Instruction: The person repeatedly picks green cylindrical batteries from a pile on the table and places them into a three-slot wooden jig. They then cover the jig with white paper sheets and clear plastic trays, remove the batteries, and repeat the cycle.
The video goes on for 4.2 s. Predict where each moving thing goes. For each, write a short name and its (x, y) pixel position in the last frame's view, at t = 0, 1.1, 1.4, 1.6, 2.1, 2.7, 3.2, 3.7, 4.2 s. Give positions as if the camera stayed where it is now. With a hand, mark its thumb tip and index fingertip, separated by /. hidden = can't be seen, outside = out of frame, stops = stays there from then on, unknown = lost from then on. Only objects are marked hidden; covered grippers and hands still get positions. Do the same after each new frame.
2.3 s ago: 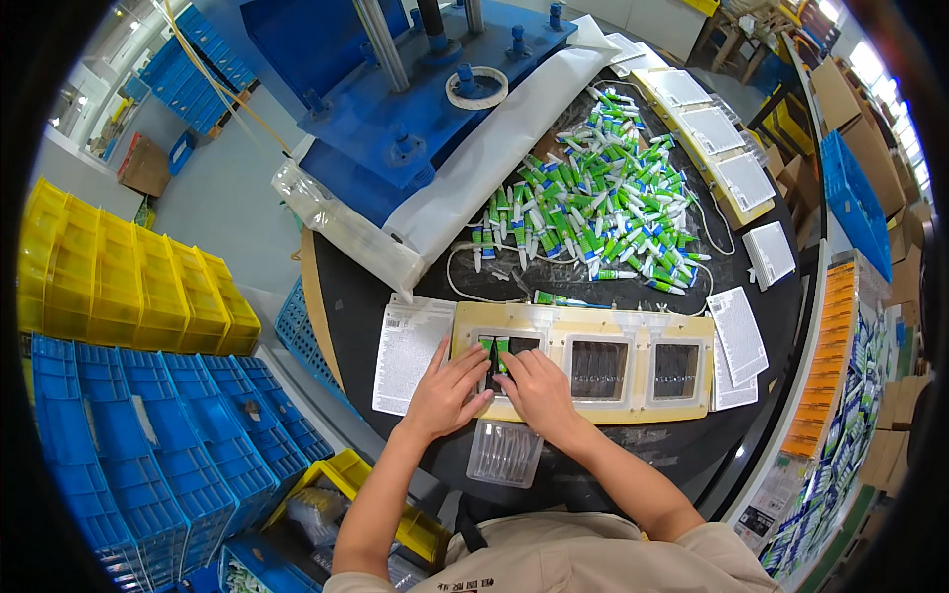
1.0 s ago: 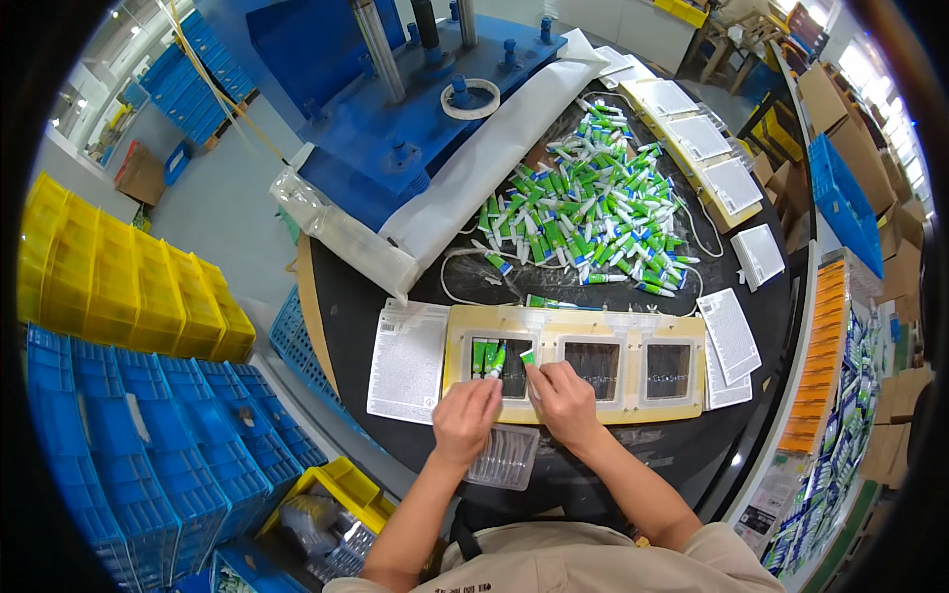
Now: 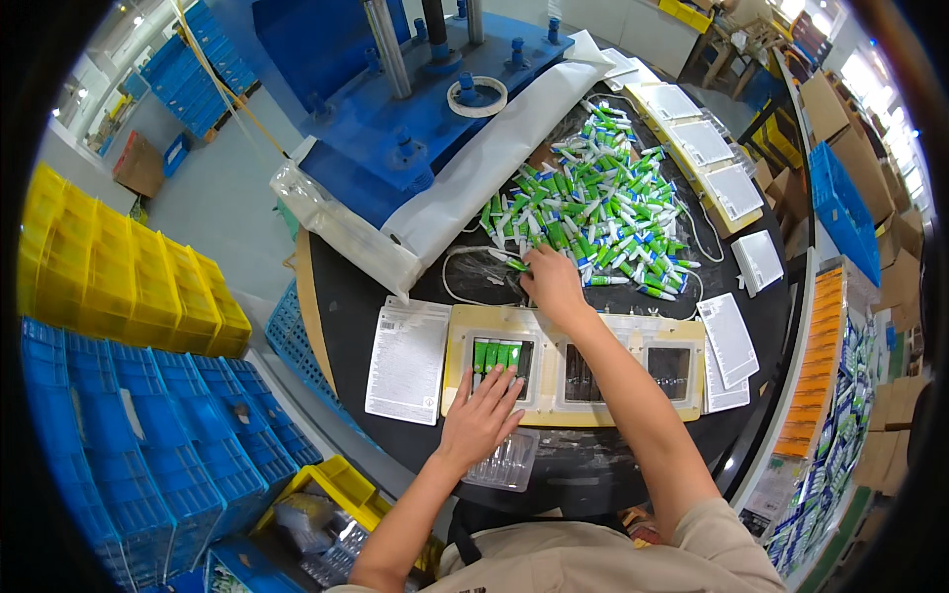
green and white tube: (515, 262) (528, 357) (524, 355) (524, 363) stops
green and white tube: hidden hidden hidden hidden (622, 281) (580, 369) (571, 367) stops
green and white tube: hidden hidden hidden hidden hidden (559, 322) (583, 367) stops
green and white tube: hidden hidden hidden hidden hidden hidden (614, 283) (598, 366) (596, 369)
left hand: (518, 413)/(516, 381) (511, 405)/(511, 372) (509, 407)/(509, 374) (512, 378)/(515, 348) (525, 256)/(531, 247) (535, 331)/(543, 311) (567, 389)/(562, 367) (552, 379)/(548, 360) (568, 397)/(575, 368)
right hand: (517, 274)/(525, 263) (525, 378)/(528, 361) (515, 393)/(525, 366) (567, 314)/(576, 301) (610, 292)/(612, 284) (589, 378)/(582, 357) (625, 295)/(624, 288) (600, 388)/(603, 377) (597, 395)/(598, 378)

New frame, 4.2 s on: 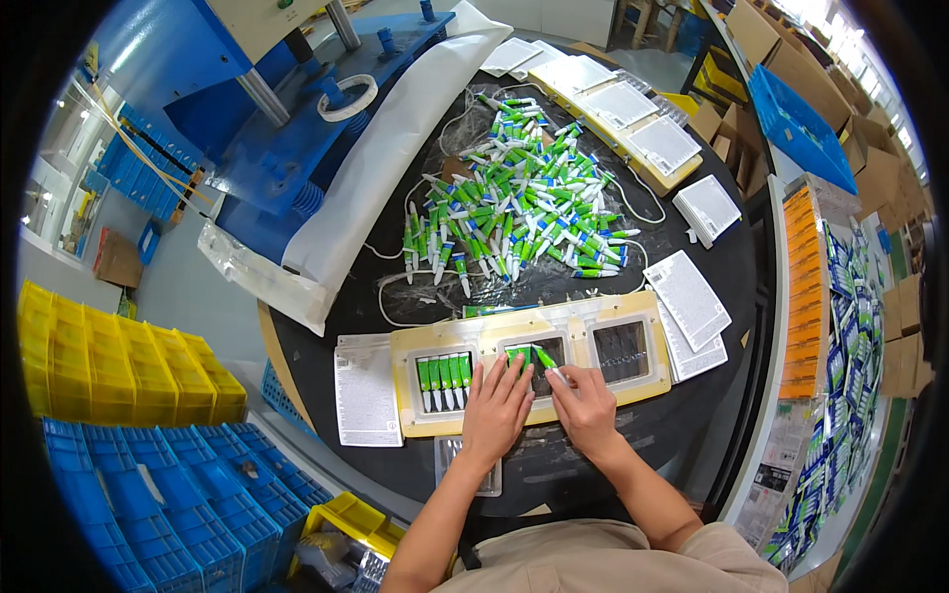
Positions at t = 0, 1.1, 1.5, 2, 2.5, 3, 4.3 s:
green and white tube: hidden hidden hidden hidden hidden (527, 348) (548, 356)
green and white tube: hidden hidden hidden hidden (587, 269) (578, 368) (558, 359)
left hand: (530, 396)/(529, 366) (517, 399)/(516, 372) (513, 403)/(516, 374) (517, 408)/(519, 373) (481, 270)/(488, 262) (519, 354)/(523, 342) (551, 384)/(548, 371)
right hand: (556, 388)/(549, 372) (534, 379)/(528, 359) (536, 378)/(528, 358) (549, 363)/(543, 347) (602, 280)/(601, 274) (588, 384)/(589, 369) (569, 394)/(564, 380)

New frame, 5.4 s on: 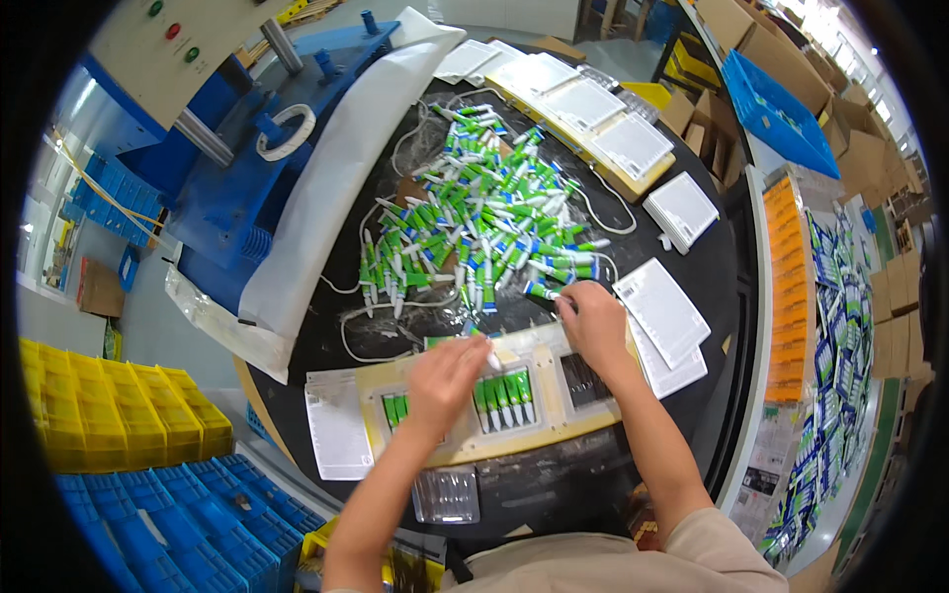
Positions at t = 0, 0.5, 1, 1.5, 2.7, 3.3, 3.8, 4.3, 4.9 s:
green and white tube: (483, 347) (567, 375) stops
green and white tube: (544, 292) (584, 370) stops
green and white tube: hidden hidden hidden hidden hidden hidden hidden (568, 248) (594, 353)
left hand: (478, 358)/(485, 347) (567, 407)/(575, 392) (564, 401)/(574, 384) (572, 399)/(567, 377) (581, 398)/(591, 384) (592, 392)/(590, 381) (597, 402)/(585, 384) (602, 411)/(596, 375) (597, 408)/(595, 372)
right hand: (560, 301)/(565, 297) (601, 411)/(598, 390) (586, 404)/(584, 390) (595, 319)/(594, 306) (599, 394)/(599, 374) (594, 296)/(590, 286) (597, 385)/(599, 372) (576, 282)/(576, 278) (605, 382)/(605, 364)

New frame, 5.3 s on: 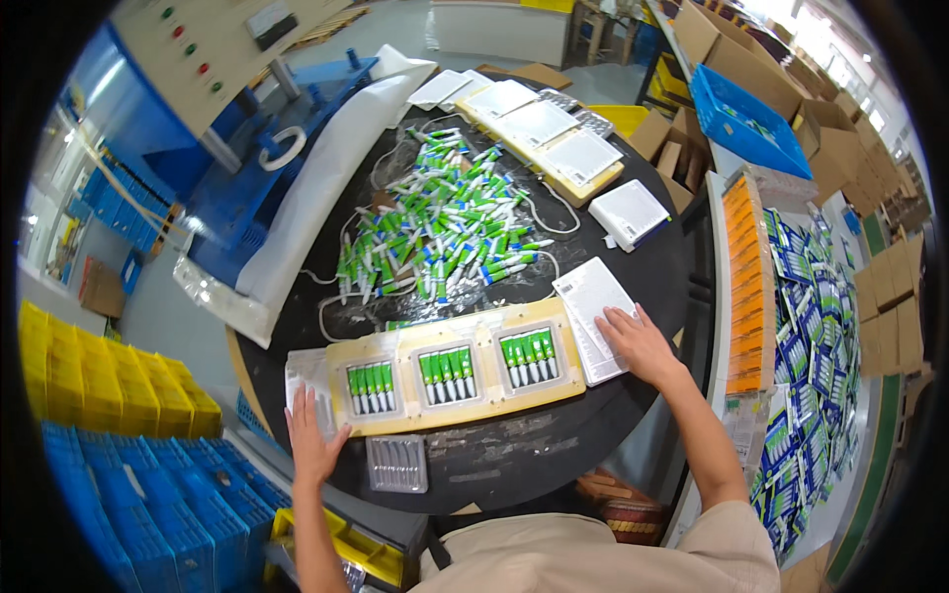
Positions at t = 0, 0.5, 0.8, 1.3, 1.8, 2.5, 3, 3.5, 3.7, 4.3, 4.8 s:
white printed card: (596, 304) (554, 340) (539, 361) (539, 362) (539, 362) (539, 362) (539, 362) (539, 362) (539, 354) (528, 348) (544, 347)
white printed card: (308, 403) (317, 398) (318, 397) (312, 391) (321, 400) (385, 390) (389, 390) (386, 391) (380, 390) stops
white printed card: hidden (608, 326) (608, 326) (602, 325) (591, 318) (458, 377) (462, 376) (456, 376) stops
left hand: (346, 431)/(309, 389) (331, 448)/(323, 409) (336, 444)/(325, 408) (322, 434)/(321, 414) (342, 443)/(342, 425) (404, 443)/(413, 423) (401, 408)/(359, 373) (395, 410)/(359, 373) (373, 409)/(345, 377) (363, 427)/(340, 403) (361, 518)/(376, 515)
right hand: (618, 342)/(600, 320) (575, 381)/(562, 356) (544, 405)/(537, 381) (620, 367)/(609, 335) (621, 362)/(612, 335) (473, 425)/(459, 399) (473, 428)/(458, 380) (480, 425)/(457, 375) (489, 438)/(489, 378) (512, 385)/(533, 347) (676, 340)/(661, 342)

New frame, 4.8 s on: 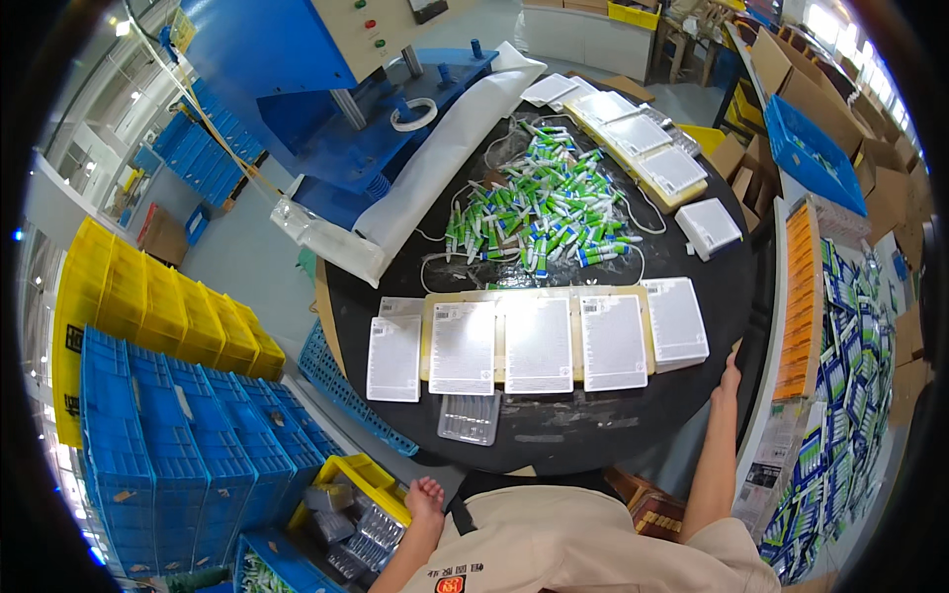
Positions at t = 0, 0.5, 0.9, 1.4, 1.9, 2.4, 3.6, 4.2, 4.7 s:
white-backed blister pack: (636, 133) (636, 133) (630, 317) (632, 341) (588, 315) (471, 340) hidden hidden hidden
white-backed blister pack: (603, 107) (603, 107) (603, 107) (645, 333) (575, 320) (462, 346) hidden hidden hidden
white-backed blister pack: (672, 169) (672, 169) (672, 169) (672, 169) (672, 169) (455, 363) hidden hidden hidden
clear plastic tray: hidden hidden (531, 428) (531, 428) (531, 428) (531, 428) (538, 415) (477, 340) (477, 342)
clear plastic tray: hidden hidden hidden (597, 414) (597, 414) (597, 414) (578, 414) (588, 417) (553, 340)
left hand: (409, 478)/(425, 478) (416, 457)/(445, 453) (374, 415)/(390, 403) (325, 344)/(342, 339) (384, 411)/(397, 416) (457, 449)/(448, 436) (503, 449)/(506, 445) (468, 381)/(474, 370) (457, 383)/(462, 375)
right hand: (732, 350)/(718, 352) (678, 395)/(670, 394) (651, 368)/(640, 328) (640, 381)/(638, 350) (601, 365)/(598, 334) (472, 396)/(468, 364) (586, 446)/(590, 440) (598, 449)/(601, 443) (571, 377)/(570, 368)

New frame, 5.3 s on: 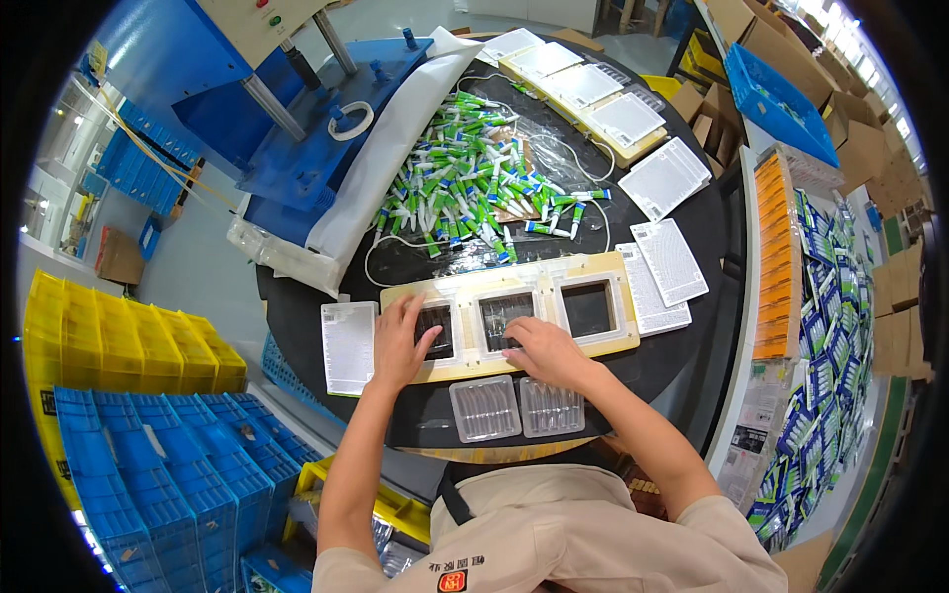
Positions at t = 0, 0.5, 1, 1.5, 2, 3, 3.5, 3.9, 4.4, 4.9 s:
green and white tube: hidden hidden hidden hidden hidden hidden (437, 230) (397, 288) (415, 333) (416, 326)
clear plastic tray: (552, 405) (552, 401) (551, 391) (546, 392) (545, 393) (592, 308) stops
left hand: (436, 333)/(425, 301) (455, 329)/(452, 293) (454, 341)/(440, 303) (503, 432)/(510, 415) (538, 454)/(548, 431) (541, 405)/(543, 383) (448, 235)/(431, 244) (394, 294)/(391, 283) (418, 368)/(423, 347) (429, 367)/(421, 336)
right hand: (503, 354)/(510, 336) (556, 441)/(551, 420) (557, 423)/(559, 420) (548, 415)/(548, 412) (552, 411)/(550, 411) (520, 252)/(533, 252) (456, 243)/(477, 241) (459, 236)/(471, 227) (451, 359)/(438, 344) (454, 272)/(450, 265)

